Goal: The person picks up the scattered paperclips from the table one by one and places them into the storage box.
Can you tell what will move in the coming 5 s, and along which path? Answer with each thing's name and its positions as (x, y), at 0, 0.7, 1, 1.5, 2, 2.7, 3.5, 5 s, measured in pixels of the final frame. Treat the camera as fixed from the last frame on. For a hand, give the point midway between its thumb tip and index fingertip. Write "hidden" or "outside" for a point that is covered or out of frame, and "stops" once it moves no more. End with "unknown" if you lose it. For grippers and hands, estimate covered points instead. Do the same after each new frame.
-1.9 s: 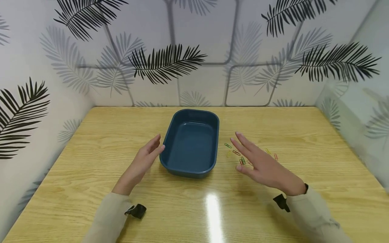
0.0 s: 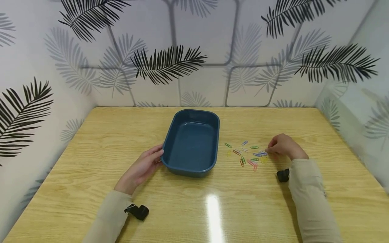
yellow paperclip: (267, 151) (267, 151) (261, 145) (244, 136) (227, 130) (201, 133) (199, 136) (187, 157)
right hand: (263, 148) (261, 146) (256, 140) (241, 133) (225, 125) (202, 130) (199, 133) (194, 140)

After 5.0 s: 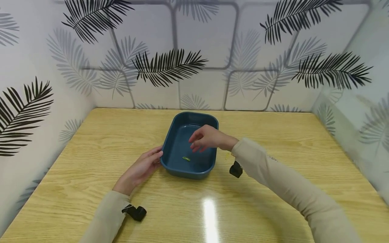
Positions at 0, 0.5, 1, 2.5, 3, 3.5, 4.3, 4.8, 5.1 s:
pink paperclip: (273, 161) (273, 161) (273, 161) (275, 158) (270, 153) (251, 140) (218, 138) (208, 148) (208, 149)
right hand: (193, 142) (205, 136) (234, 132) (270, 155) (265, 147) (247, 135) (218, 133) (209, 143) (209, 143)

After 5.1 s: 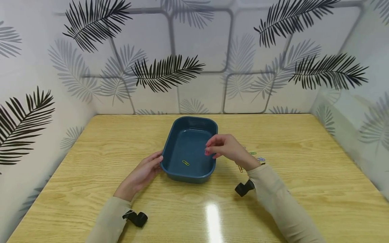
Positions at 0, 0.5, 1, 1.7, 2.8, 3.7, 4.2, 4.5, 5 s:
pink paperclip: (206, 152) (207, 150) (197, 173) stops
blue paperclip: (261, 159) (261, 159) (261, 159) (261, 159) (261, 159) (260, 156) (261, 155) (258, 154) (237, 143)
right hand: (207, 146) (207, 144) (206, 145) (219, 138) (253, 143) (255, 153) (255, 150) (254, 149) (234, 138)

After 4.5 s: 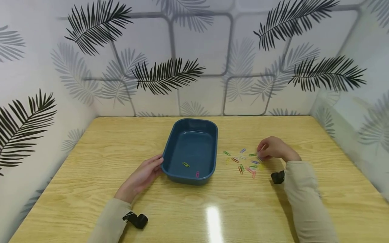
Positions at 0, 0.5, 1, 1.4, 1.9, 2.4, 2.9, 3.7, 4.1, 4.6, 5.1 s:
blue paperclip: (258, 156) (237, 145) (220, 150) (216, 152) (215, 152) (214, 153) (215, 152) (208, 154) (206, 156) (206, 155) (203, 172)
right hand: (253, 151) (234, 139) (220, 144) (216, 147) (215, 147) (214, 148) (216, 146) (208, 148) stops

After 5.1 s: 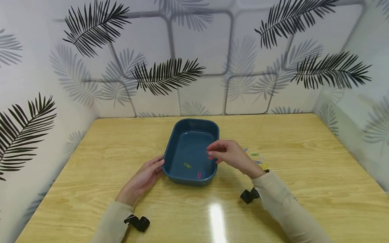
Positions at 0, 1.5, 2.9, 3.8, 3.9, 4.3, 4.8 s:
white paperclip: hidden hidden (260, 154) (239, 144) (233, 143) (218, 146) (206, 156)
right hand: (208, 149) (250, 143) (257, 152) (236, 142) (232, 140) (218, 143) (207, 152)

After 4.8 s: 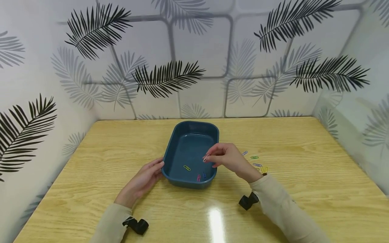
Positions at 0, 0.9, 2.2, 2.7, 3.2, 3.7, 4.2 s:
white paperclip: (205, 158) (205, 160) (194, 176) stops
green paperclip: (254, 157) (254, 157) (254, 157) (254, 157) (254, 157) (254, 157) (251, 150)
right hand: (206, 154) (205, 155) (226, 142) (244, 141) (249, 154) (251, 155) (246, 147)

